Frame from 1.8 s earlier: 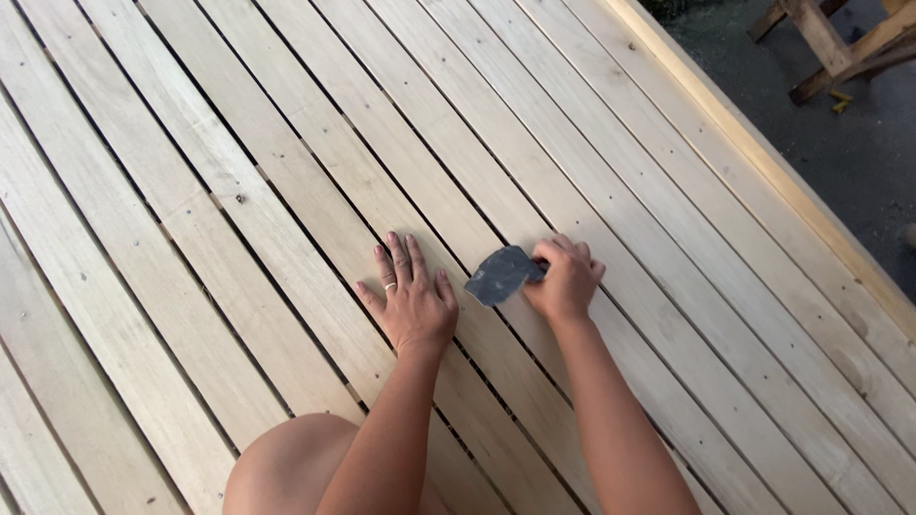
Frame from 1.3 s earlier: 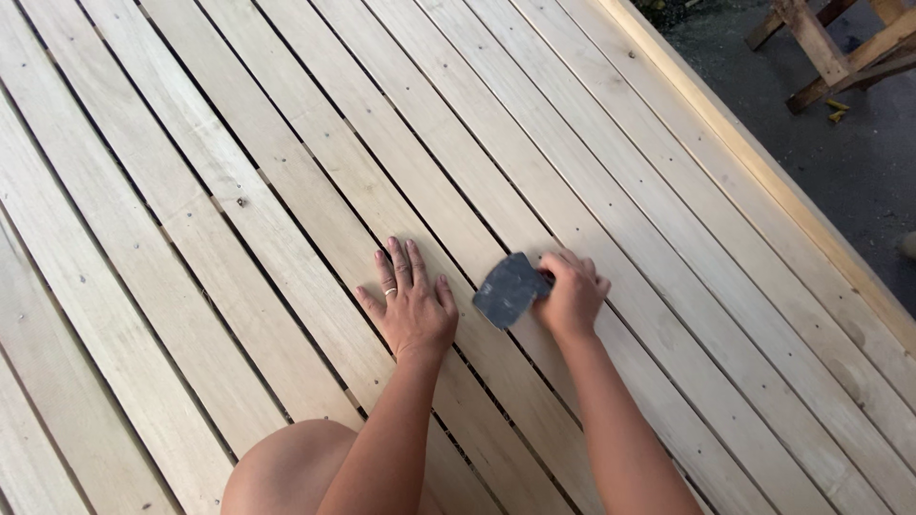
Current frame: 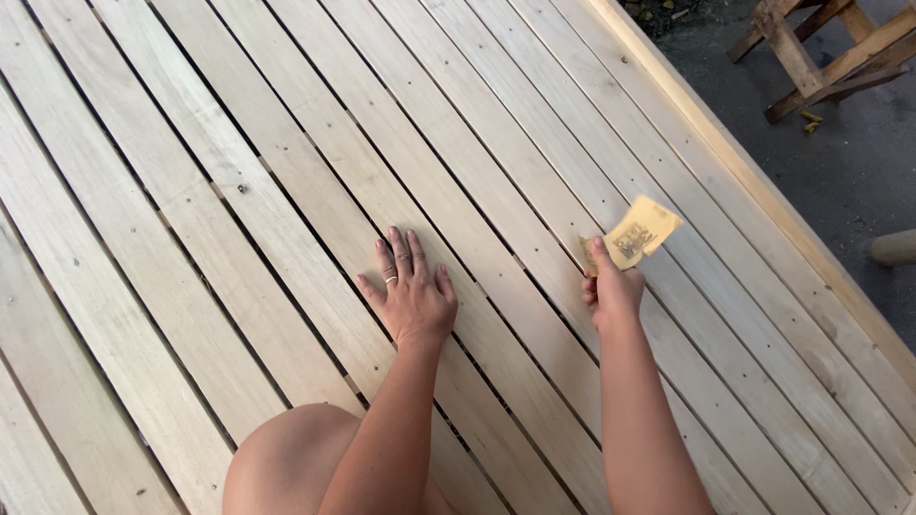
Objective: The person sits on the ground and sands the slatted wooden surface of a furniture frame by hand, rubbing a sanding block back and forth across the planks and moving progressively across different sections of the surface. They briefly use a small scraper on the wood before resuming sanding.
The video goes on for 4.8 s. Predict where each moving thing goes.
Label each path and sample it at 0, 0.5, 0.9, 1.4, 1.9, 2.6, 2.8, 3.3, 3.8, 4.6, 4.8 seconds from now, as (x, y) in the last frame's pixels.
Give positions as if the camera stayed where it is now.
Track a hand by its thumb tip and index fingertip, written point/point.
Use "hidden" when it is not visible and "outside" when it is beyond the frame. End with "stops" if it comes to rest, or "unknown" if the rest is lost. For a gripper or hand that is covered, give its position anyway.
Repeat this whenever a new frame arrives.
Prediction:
sandpaper sheet with tan backing and dark grit: (634, 236) (619, 258) (619, 258) (619, 258) (626, 259) (538, 283) (504, 241) (558, 333) (595, 423) (565, 306) (577, 326)
right hand: (601, 241)/(595, 262) (527, 260)/(525, 256) (531, 261)/(535, 259) (529, 247)/(543, 252) (571, 259)/(596, 233) (505, 308)/(502, 281) (469, 266)/(467, 238) (521, 358)/(517, 326) (562, 445)/(558, 407) (527, 322)/(527, 288) (541, 343)/(542, 310)

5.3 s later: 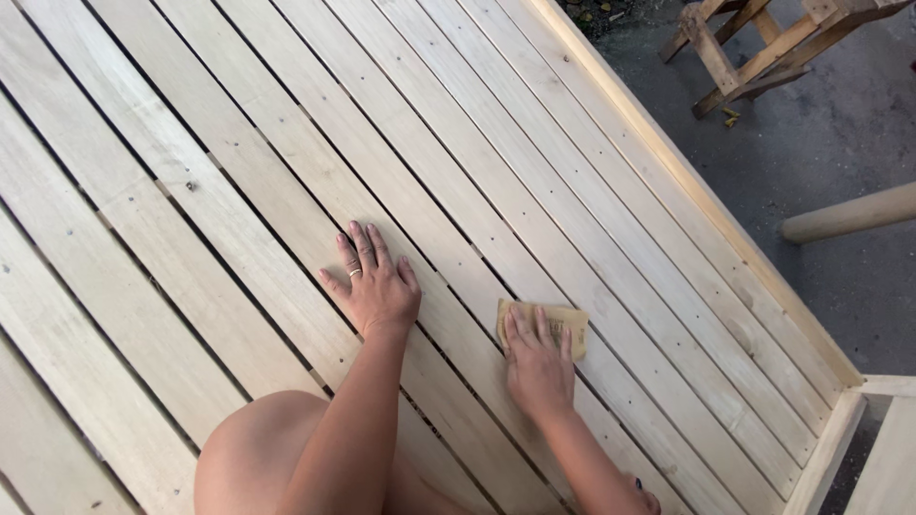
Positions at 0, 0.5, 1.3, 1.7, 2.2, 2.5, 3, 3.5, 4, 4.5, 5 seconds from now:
sandpaper sheet with tan backing and dark grit: (542, 329) (533, 333) (474, 270) (592, 445) (617, 446) (553, 298) (690, 442) (380, 148) (517, 319) (356, 141) (419, 259)
left hand: (400, 261)/(369, 225) (398, 262)/(367, 228) (396, 266)/(362, 230) (392, 265)/(362, 232) (448, 304)/(434, 266) (450, 305)/(437, 267) (391, 241)/(369, 204) (324, 237)/(294, 203) (328, 236)/(298, 204) (333, 239)/(305, 210) (278, 255)/(246, 215)
right hand: (508, 338)/(506, 305) (498, 354)/(497, 315) (437, 289)/(438, 262) (549, 434)/(561, 401) (575, 422)/(588, 394) (508, 297)/(519, 268) (655, 414)/(669, 396) (339, 175)/(337, 144) (487, 355)/(475, 321) (324, 179)/(315, 150) (396, 299)/(383, 268)

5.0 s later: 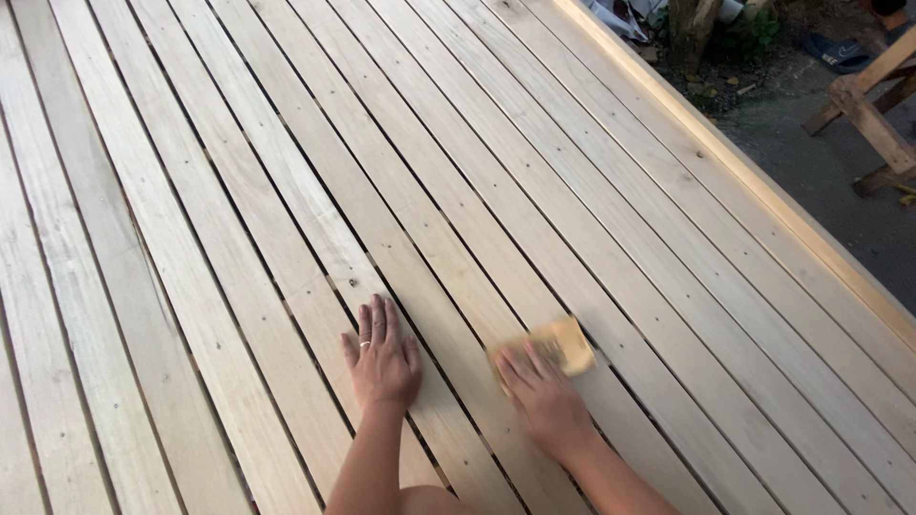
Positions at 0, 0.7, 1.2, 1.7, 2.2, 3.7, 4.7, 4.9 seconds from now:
sandpaper sheet with tan backing and dark grit: (542, 355) (494, 352) (460, 289) (452, 277) (522, 407) (422, 255) (484, 359) (445, 294)
right hand: (516, 394)/(504, 359) (476, 398)/(495, 333) (448, 325)/(466, 276) (442, 310)/(456, 267) (518, 441)/(523, 388) (420, 283)/(426, 244) (473, 384)/(481, 337) (435, 321)/(446, 281)

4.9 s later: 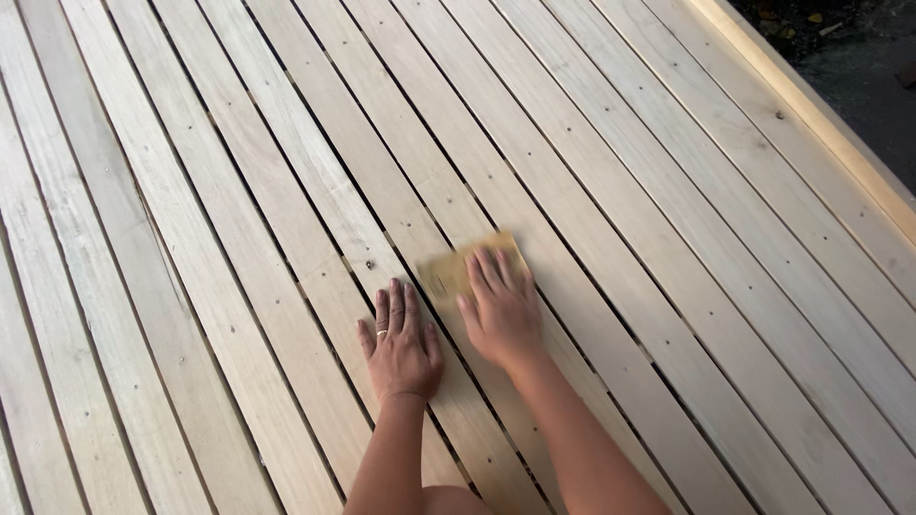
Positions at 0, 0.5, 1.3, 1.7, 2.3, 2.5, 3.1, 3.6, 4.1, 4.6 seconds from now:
sandpaper sheet with tan backing and dark grit: (472, 270) (554, 376) (593, 424) (432, 210) (472, 262) (433, 211) (447, 235) (562, 399) (468, 228) (623, 467)
left hand: (428, 324)/(405, 284) (430, 322)/(408, 280) (431, 324)/(409, 280) (430, 321)/(408, 280) (431, 323)/(408, 281) (432, 321)/(409, 280) (430, 323)/(409, 282) (430, 325)/(408, 283) (429, 320)/(408, 281) (473, 342)/(458, 288)
right hand: (462, 300)/(474, 256) (542, 405)/(553, 354) (585, 461)/(593, 399) (430, 247)/(440, 203) (467, 300)/(470, 251) (430, 241)/(436, 200) (439, 267)/(447, 222) (557, 432)/(561, 375) (456, 263)/(469, 214) (590, 507)/(628, 446)

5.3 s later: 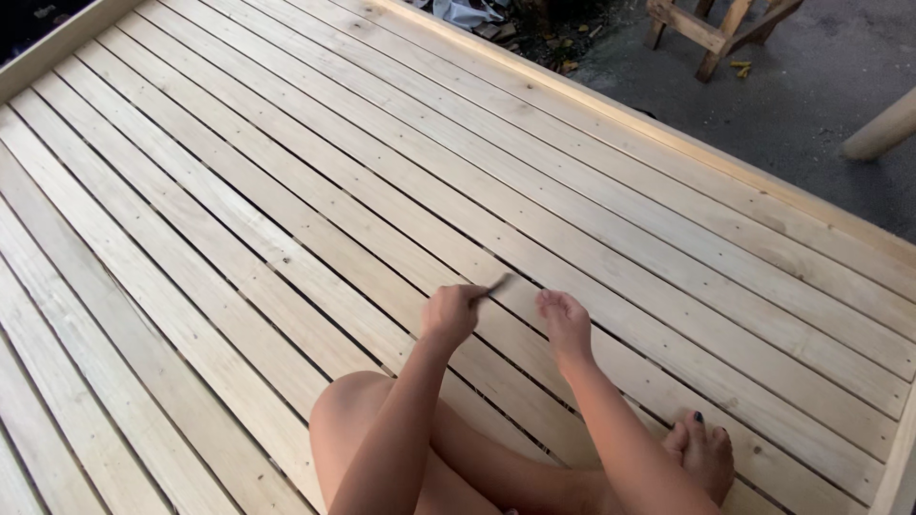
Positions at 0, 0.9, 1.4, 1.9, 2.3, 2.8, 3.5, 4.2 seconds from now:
sandpaper sheet with tan backing and dark grit: (495, 286) (423, 289) (408, 287) (424, 322) (388, 283) (404, 287) (425, 324) (448, 353)
left hand: (470, 304)/(480, 290) (450, 280)/(429, 259) (445, 277)/(427, 250) (457, 309)/(445, 291) (426, 265)/(420, 256) (440, 273)/(438, 258) (456, 313)/(452, 292) (475, 355)/(482, 322)
right hand: (544, 294)/(540, 302) (520, 327)/(526, 301) stops

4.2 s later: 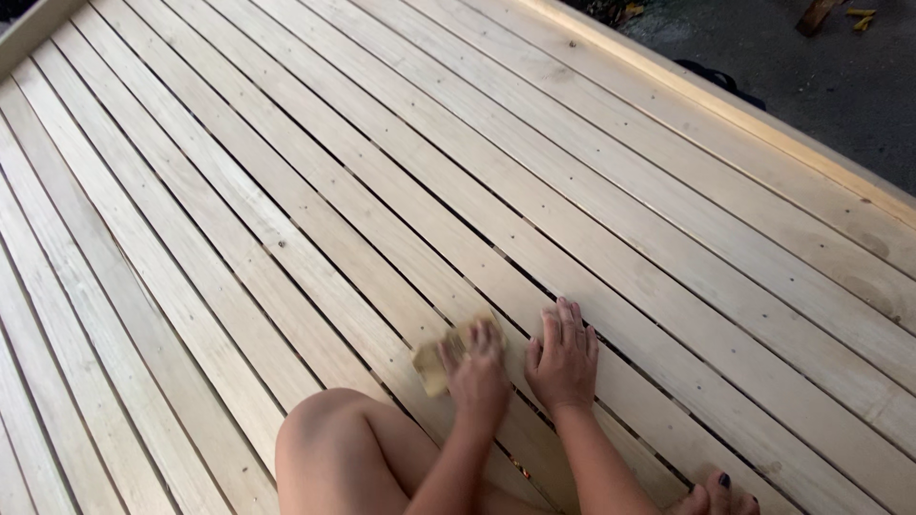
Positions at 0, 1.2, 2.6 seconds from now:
sandpaper sheet with tan backing and dark grit: (455, 353) (440, 293) (429, 290)
left hand: (484, 358)/(496, 322) (463, 302)/(469, 264) (465, 292)/(471, 273)
right hand: (536, 341)/(548, 310) (555, 343)/(567, 307) (552, 338)/(571, 309)

